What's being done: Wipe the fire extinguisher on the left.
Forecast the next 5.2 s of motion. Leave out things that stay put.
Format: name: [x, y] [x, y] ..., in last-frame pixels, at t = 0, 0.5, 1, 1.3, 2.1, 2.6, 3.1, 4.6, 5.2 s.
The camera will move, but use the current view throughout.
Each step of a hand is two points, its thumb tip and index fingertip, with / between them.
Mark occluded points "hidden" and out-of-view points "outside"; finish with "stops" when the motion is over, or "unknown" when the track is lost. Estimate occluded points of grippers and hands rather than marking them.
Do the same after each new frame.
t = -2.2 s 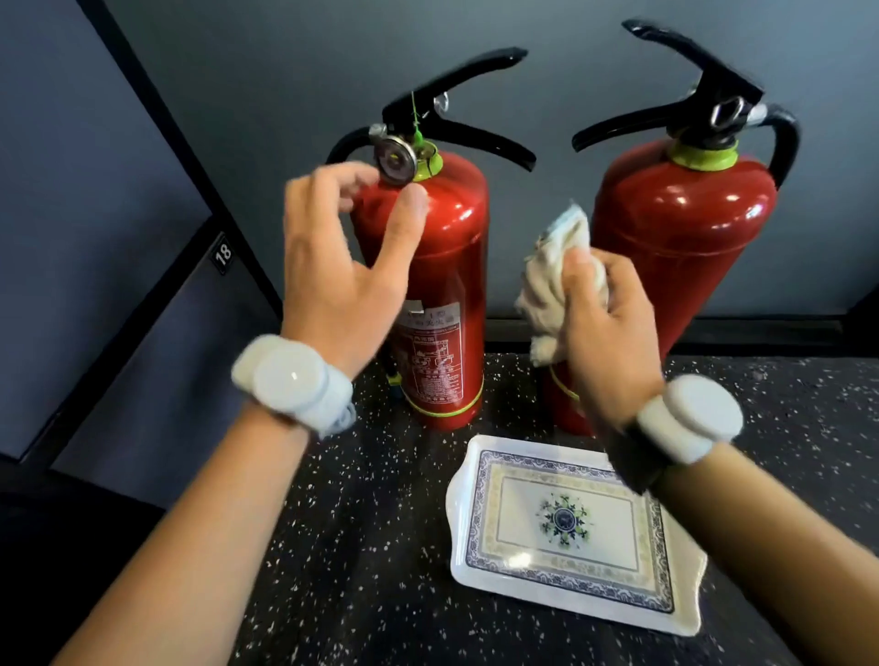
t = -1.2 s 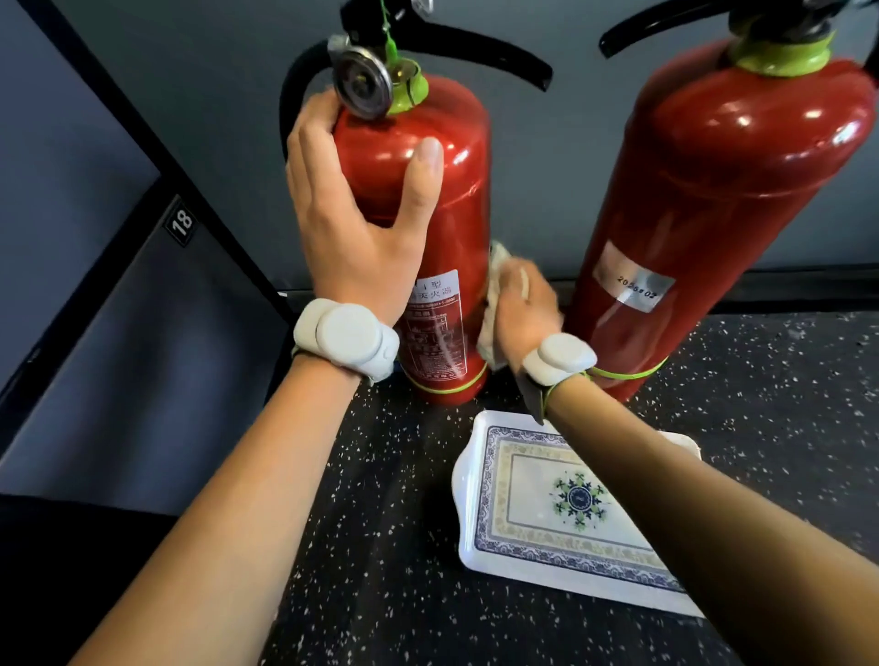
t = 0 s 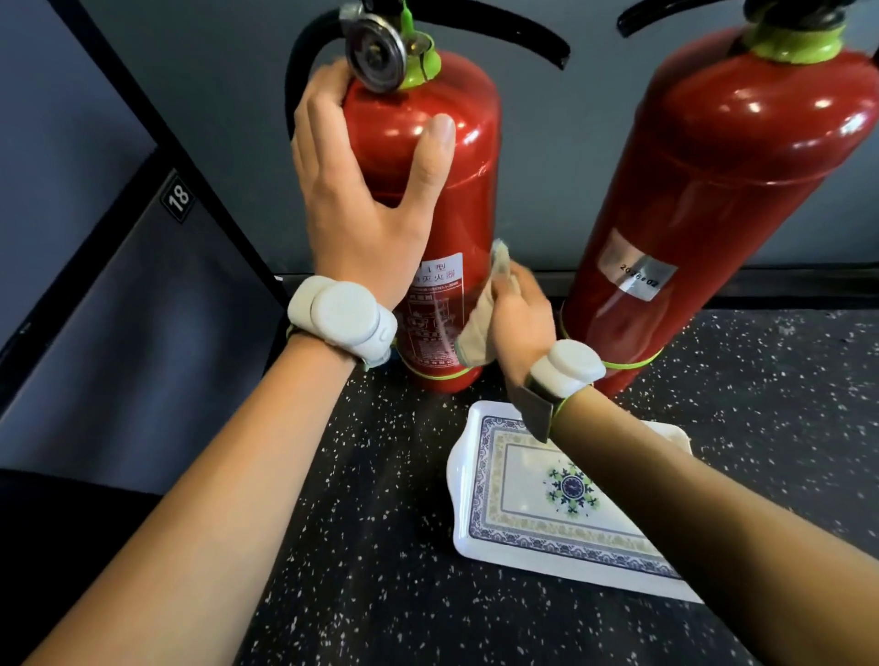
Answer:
off-white cleaning cloth: [483, 310] [478, 342] [478, 352] [490, 192] [434, 194] [455, 389] [445, 275] [360, 192] [376, 188]
left hand: [441, 117]/[361, 70] [438, 113]/[363, 80] [430, 201]/[331, 77] [431, 269]/[331, 87] [421, 229]/[329, 87] [415, 257]/[330, 89] [418, 250]/[324, 95] [323, 145]/[296, 125] [323, 136]/[319, 151]
right hand: [497, 264]/[489, 257] [500, 326]/[502, 299] [492, 332]/[495, 310] [516, 157]/[505, 113] [433, 181]/[497, 130] [463, 378]/[479, 378] [464, 245]/[487, 210] [397, 254]/[514, 123] [402, 247]/[502, 120]

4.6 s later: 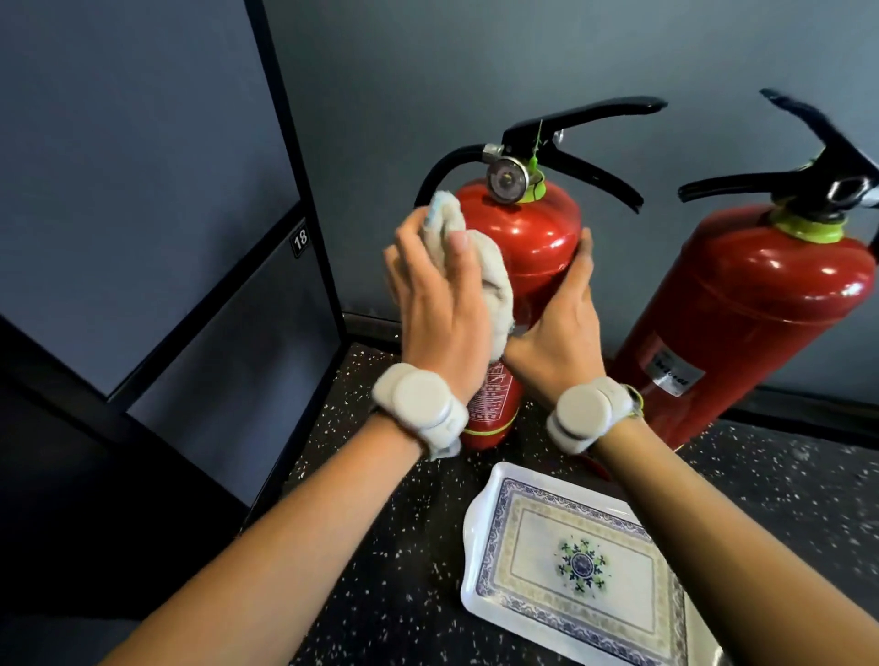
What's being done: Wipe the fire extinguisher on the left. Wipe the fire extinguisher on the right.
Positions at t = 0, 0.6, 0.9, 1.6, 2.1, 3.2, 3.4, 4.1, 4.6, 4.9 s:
off-white cleaning cloth: [474, 268] [481, 266] [465, 394] [490, 443] [443, 330] [444, 306] [444, 388] [454, 410] [458, 235] [551, 205]
left hand: [462, 233]/[437, 214] [456, 225]/[444, 232] [441, 357]/[435, 368] [452, 419]/[433, 425] [411, 273]/[420, 290] [419, 279]/[433, 270] [421, 354]/[429, 364] [433, 386]/[419, 396] [425, 177]/[437, 187] [528, 146]/[540, 168]
right hand: [479, 316]/[587, 237] [484, 312]/[579, 233] [466, 313]/[575, 234] [466, 311]/[571, 239] [467, 315]/[565, 237] [474, 278]/[570, 229] [468, 281]/[567, 229] [466, 284]/[569, 232] [488, 271]/[568, 226] [595, 241]/[577, 235]

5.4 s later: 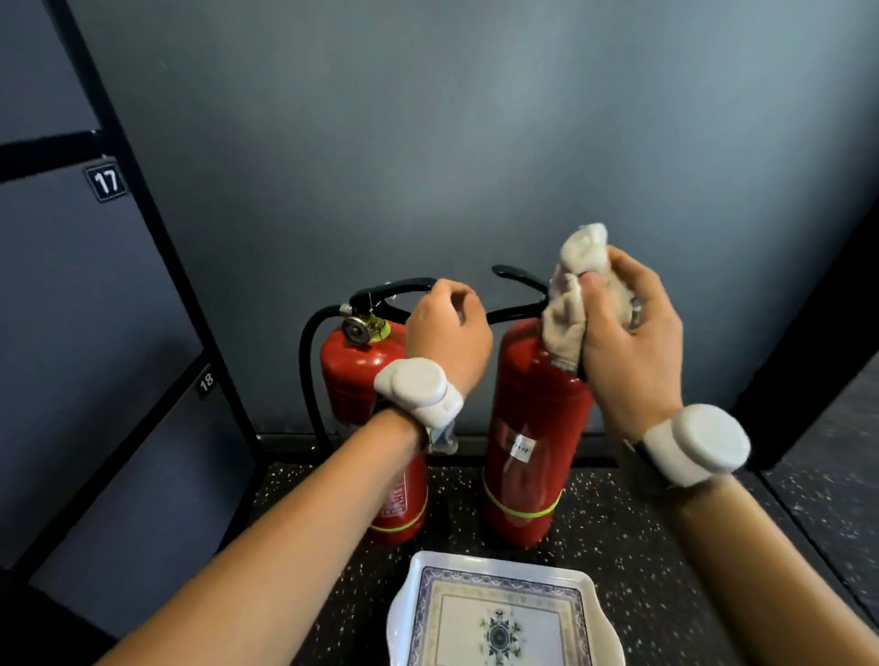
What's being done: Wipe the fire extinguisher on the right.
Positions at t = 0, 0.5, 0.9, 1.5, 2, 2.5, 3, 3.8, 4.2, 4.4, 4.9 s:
off-white cleaning cloth: [577, 295] [533, 275] [563, 291] [504, 306] [505, 319] [520, 297] [538, 323] [498, 368] [546, 358] [544, 346] [516, 357]
left hand: [470, 294]/[472, 297] [504, 307]/[498, 318] [510, 305]/[502, 313] [478, 292]/[480, 316] [476, 288]/[475, 280] [476, 266]/[488, 256] [492, 296]/[502, 304] [449, 328]/[440, 304] [512, 316]/[492, 323] [520, 340]/[510, 333] [471, 344]/[460, 349]
right hand: [594, 269]/[601, 252] [521, 246]/[509, 245] [570, 266]/[559, 265] [499, 268]/[494, 266] [574, 274]/[567, 275] [574, 280]/[554, 278] stops

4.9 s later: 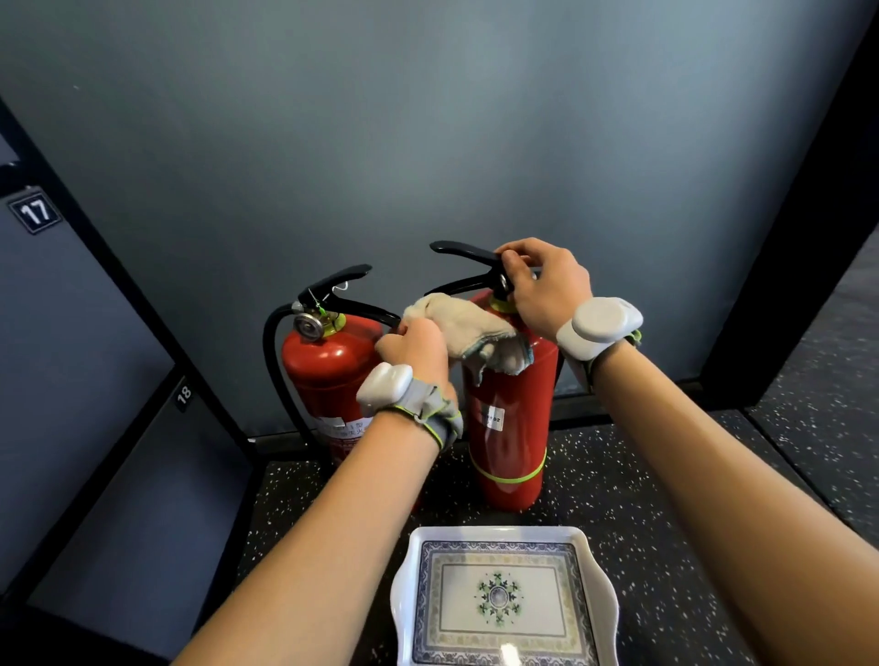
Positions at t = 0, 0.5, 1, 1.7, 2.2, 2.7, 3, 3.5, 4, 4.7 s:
off-white cleaning cloth: [470, 332] [503, 331] [555, 338] [531, 340] [465, 344] [481, 347] [483, 346] [510, 332] [586, 228] [554, 273]
left hand: [422, 326]/[416, 333] [477, 304]/[476, 302] [473, 323]/[478, 303] [462, 341]/[480, 307] [448, 322]/[442, 311] [458, 306]/[471, 322] [460, 296]/[468, 322] [490, 291]/[488, 289] [507, 295]/[495, 308] [553, 331]/[482, 304]
right hand: [510, 250]/[496, 253] [489, 284]/[505, 305] [547, 303]/[556, 293] [529, 315]/[527, 312] [459, 296]/[454, 320] [543, 305]/[547, 298] [543, 301]/[542, 302] [533, 277]/[537, 310] [589, 180]/[604, 196] [523, 245]/[536, 267]

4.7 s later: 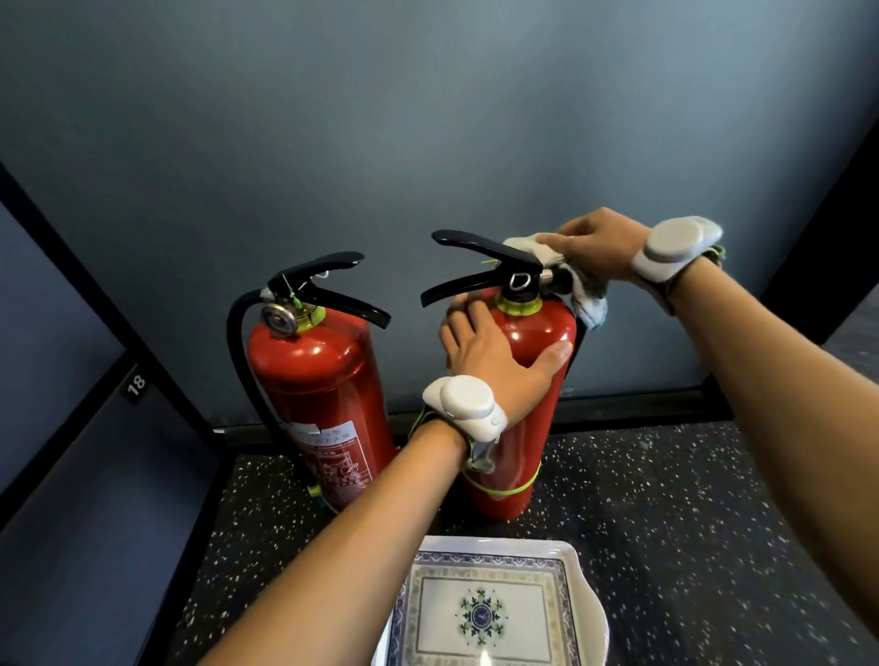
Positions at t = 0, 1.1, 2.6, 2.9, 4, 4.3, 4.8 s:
off-white cleaning cloth: [566, 272] [583, 287] [593, 338] [556, 438] [551, 441] [567, 391] [584, 403]
left hand: [565, 341]/[483, 303] [570, 304]/[500, 283] [509, 292]/[499, 278] [507, 297]/[503, 281] [502, 298]/[497, 299] [503, 299]/[497, 297] [507, 300]/[500, 286]
right hand: [533, 238]/[545, 263] [583, 281]/[571, 275] [590, 344]/[597, 311] [554, 430]/[550, 425] [554, 440]/[536, 425] [564, 367]/[558, 349] [580, 377]/[580, 376]

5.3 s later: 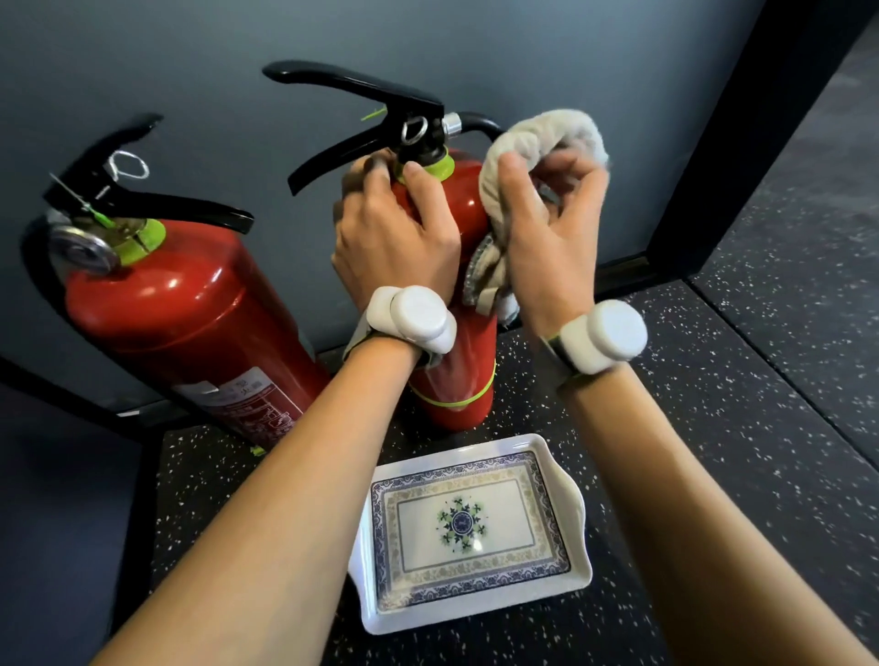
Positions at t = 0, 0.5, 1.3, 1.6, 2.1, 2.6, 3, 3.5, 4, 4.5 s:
off-white cleaning cloth: [515, 199] [497, 338] [490, 397] [490, 338] [487, 334] [478, 331] [478, 413] [431, 348] [447, 382] [459, 440]
left hand: [408, 163]/[397, 155] [408, 172]/[403, 154] [406, 167]/[405, 158] [421, 163]/[402, 153] [378, 177]/[395, 168] [374, 183]/[396, 168] [375, 184]/[395, 165] [384, 183]/[399, 163] stops
right hand: [512, 163]/[528, 169] [519, 300]/[503, 283] [509, 364]/[499, 366] [513, 291]/[503, 275] [514, 295]/[511, 293] [498, 306]/[499, 296] [492, 400]/[491, 387] [450, 304]/[472, 303] [437, 366]/[465, 357] [458, 434]/[477, 430]

